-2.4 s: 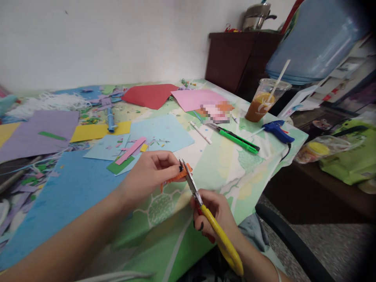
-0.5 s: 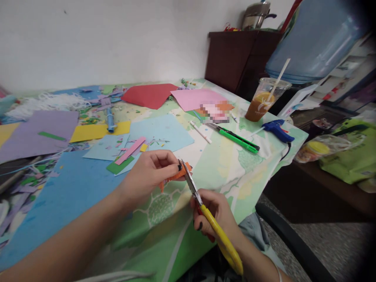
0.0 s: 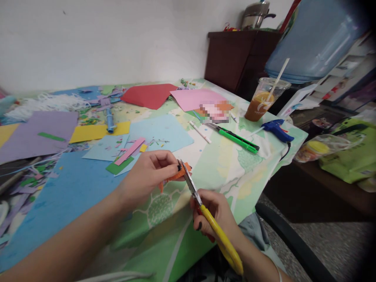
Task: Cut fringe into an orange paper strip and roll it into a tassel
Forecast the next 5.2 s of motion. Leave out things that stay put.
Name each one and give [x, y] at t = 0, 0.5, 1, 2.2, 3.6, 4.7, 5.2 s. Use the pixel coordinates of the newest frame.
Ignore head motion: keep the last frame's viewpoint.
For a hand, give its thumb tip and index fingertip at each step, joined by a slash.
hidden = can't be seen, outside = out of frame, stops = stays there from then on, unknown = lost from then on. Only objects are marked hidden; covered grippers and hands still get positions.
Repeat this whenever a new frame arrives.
right hand: [187, 228]/[197, 212] [187, 227]/[198, 213] [187, 226]/[198, 213] [187, 226]/[197, 213] [195, 228]/[198, 213] [187, 226]/[199, 214] [185, 227]/[198, 213]

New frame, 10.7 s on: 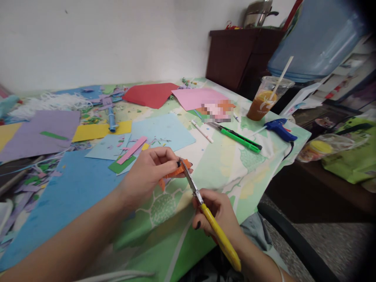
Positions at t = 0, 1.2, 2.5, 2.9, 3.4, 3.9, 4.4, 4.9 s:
right hand: [185, 225]/[199, 214] [189, 227]/[202, 212] [184, 226]/[200, 213] [184, 226]/[200, 213] [184, 224]/[200, 215] [193, 229]/[202, 214] [191, 227]/[201, 213] [188, 227]/[202, 213]

